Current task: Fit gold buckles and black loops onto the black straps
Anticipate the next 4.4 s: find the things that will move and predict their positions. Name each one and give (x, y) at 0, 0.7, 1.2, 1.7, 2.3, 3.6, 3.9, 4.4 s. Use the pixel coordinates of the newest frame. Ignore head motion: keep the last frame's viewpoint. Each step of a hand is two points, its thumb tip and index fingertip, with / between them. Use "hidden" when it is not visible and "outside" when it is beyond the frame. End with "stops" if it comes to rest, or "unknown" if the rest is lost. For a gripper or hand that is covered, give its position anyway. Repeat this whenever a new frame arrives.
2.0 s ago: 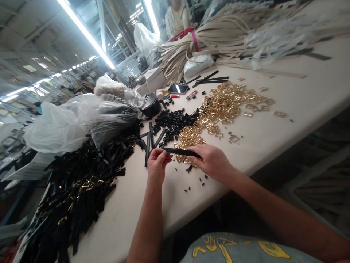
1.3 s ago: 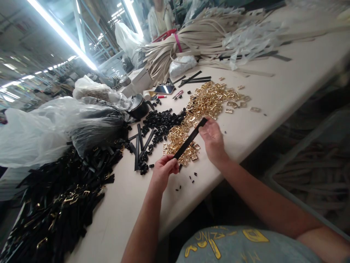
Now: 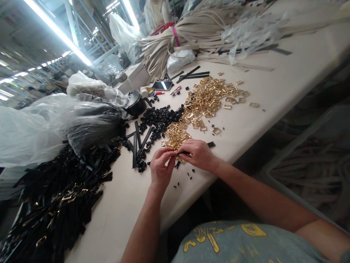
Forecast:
small black loop: hidden hidden hidden (149, 162) (173, 155) (179, 157) stops
left hand: (176, 156)/(178, 154) (168, 152)/(171, 156) (172, 155)/(175, 157) (150, 164)/(152, 162) (174, 154)/(174, 154) (178, 157)/(179, 156) (182, 159)/(182, 156) (181, 158)/(182, 159)
right hand: (178, 153)/(180, 154) (177, 154)/(175, 150) (176, 155)/(175, 154) (179, 152)/(178, 153) (178, 153)/(178, 154) (178, 153)/(174, 148) (179, 152)/(174, 145) (177, 155)/(174, 151)

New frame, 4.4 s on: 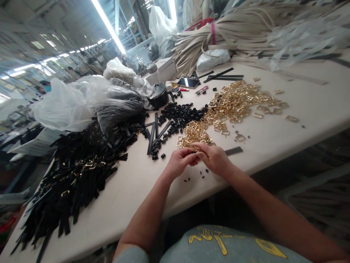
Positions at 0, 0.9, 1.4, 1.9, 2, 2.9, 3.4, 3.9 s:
gold buckle: hidden hidden hidden (178, 150) (178, 149) (182, 148) (182, 147) (186, 149)
small black loop: (196, 155) (191, 154) (193, 147) (191, 148) (191, 148) (193, 150) (192, 148) (193, 146)
left hand: (199, 155)/(198, 156) (190, 153)/(189, 154) (181, 147)/(183, 145) (178, 148)/(176, 146) (178, 148)/(176, 146) (186, 151)/(183, 148) (187, 152)/(181, 143) (187, 154)/(185, 146)
right hand: (195, 151)/(191, 147) (193, 154)/(199, 160) (197, 148)/(199, 152) (196, 149)/(199, 154) (196, 150)/(199, 154) (197, 150)/(195, 150) stops

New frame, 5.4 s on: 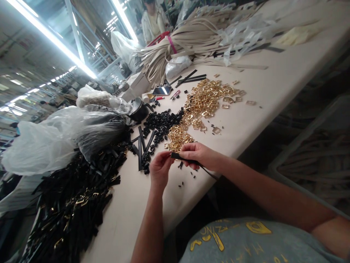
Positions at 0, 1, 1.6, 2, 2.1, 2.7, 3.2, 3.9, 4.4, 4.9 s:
black strap: (195, 162) (192, 168) (193, 168) (193, 165) (192, 165) (194, 165) (189, 162) (190, 160) (190, 158) (186, 158)
left hand: (173, 158)/(170, 154) (164, 158)/(165, 153) (166, 158)/(169, 153) (169, 157)/(168, 153) (169, 157)/(166, 151) (169, 158)/(167, 153) (171, 157)/(170, 153) (175, 158)/(173, 156) (172, 157)/(172, 158) (170, 157)/(167, 156)
right hand: (177, 155)/(183, 158) (174, 159)/(180, 162) (176, 156)/(178, 159) (174, 155)/(176, 158) (174, 155)/(176, 158) (180, 164)/(180, 167) (179, 162)/(175, 165) (177, 166)/(181, 168) (176, 160)/(184, 164) (181, 159)/(183, 162)

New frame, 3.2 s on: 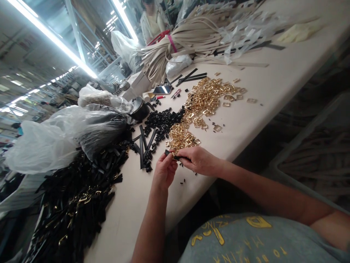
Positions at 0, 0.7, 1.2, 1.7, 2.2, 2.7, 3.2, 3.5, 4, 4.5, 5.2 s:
black strap: (191, 159) (192, 157) (192, 156) (188, 155) (186, 155) (186, 154) (185, 151) (187, 155) (189, 145) (174, 145) (170, 134)
gold buckle: (173, 155) (176, 157) (177, 154) (174, 154) (179, 154) (179, 154) (180, 152) (182, 155) (177, 154) (174, 150) (176, 149)
left hand: (173, 154)/(172, 151) (177, 155)/(175, 154) (175, 154)/(174, 155) (172, 154)/(169, 154) (180, 155)/(175, 155) (176, 156)/(175, 155) (169, 154)/(175, 155) (185, 160)/(182, 150) (181, 157)/(179, 157) (173, 153)/(172, 152) (179, 153)/(180, 153)
right hand: (181, 160)/(177, 163) (179, 163)/(183, 165) (178, 157)/(186, 161) (183, 156)/(185, 160) (183, 156)/(183, 159) (181, 157)/(183, 159) (182, 152)/(185, 154) (186, 158)/(187, 159) (177, 151)/(183, 152) (174, 155)/(172, 150) (175, 148)/(175, 151)

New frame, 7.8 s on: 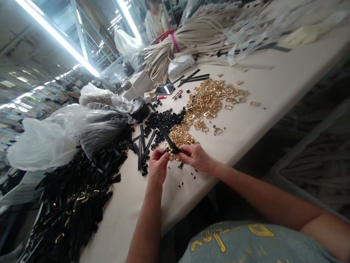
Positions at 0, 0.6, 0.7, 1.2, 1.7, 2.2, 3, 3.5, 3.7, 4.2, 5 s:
black strap: (168, 140) (168, 141) (168, 141) (167, 143) (167, 141) (163, 151) (164, 149) (162, 153) (162, 154) (135, 159) hidden
gold buckle: (178, 154) hidden hidden hidden hidden hidden hidden (178, 156) (178, 156) (153, 153) hidden
small black loop: (174, 149) hidden hidden hidden hidden hidden hidden hidden hidden (149, 155) hidden
small black loop: (166, 151) (170, 152) (171, 152) (175, 153) (176, 152) (174, 154) (175, 153) (171, 153) (171, 154) (145, 156) hidden
left hand: (169, 153)/(164, 153) (172, 154)/(168, 152) (173, 155)/(169, 150) (176, 157)/(175, 153) (176, 156)/(176, 154) (172, 154)/(172, 152) (174, 154)/(173, 153) (176, 155)/(174, 151) (177, 156)/(174, 152) (142, 158)/(143, 156) (93, 192)/(92, 189)

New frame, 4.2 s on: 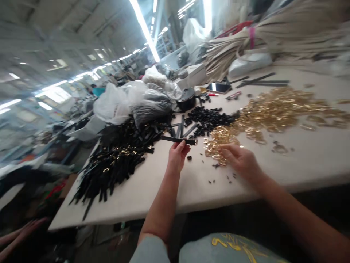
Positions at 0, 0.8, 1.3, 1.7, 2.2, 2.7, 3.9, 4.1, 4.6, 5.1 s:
black strap: (178, 131) (178, 131) (177, 135) (178, 134) (240, 150) (236, 162) (244, 162) (246, 163) (252, 159) (251, 159)
small black loop: hidden hidden hidden hidden hidden (213, 152) (219, 155) (224, 156) (228, 154) (229, 155)
left hand: (185, 141)/(184, 141) (135, 152)/(136, 149) (177, 143)/(173, 140) (178, 139)/(176, 140) (227, 157)/(220, 159) (215, 150)/(210, 150) (219, 154)/(216, 150) (223, 157)/(225, 156) (215, 149)/(215, 155) (218, 152)/(218, 157)
right hand: (222, 150)/(219, 150) (221, 150)/(217, 151) (221, 151)/(217, 152) (221, 151)/(217, 151) (237, 141)/(228, 145) (222, 162)/(228, 170) (224, 157)/(223, 158) (225, 158)/(224, 160) (232, 155)/(232, 155) (224, 156)/(223, 153)

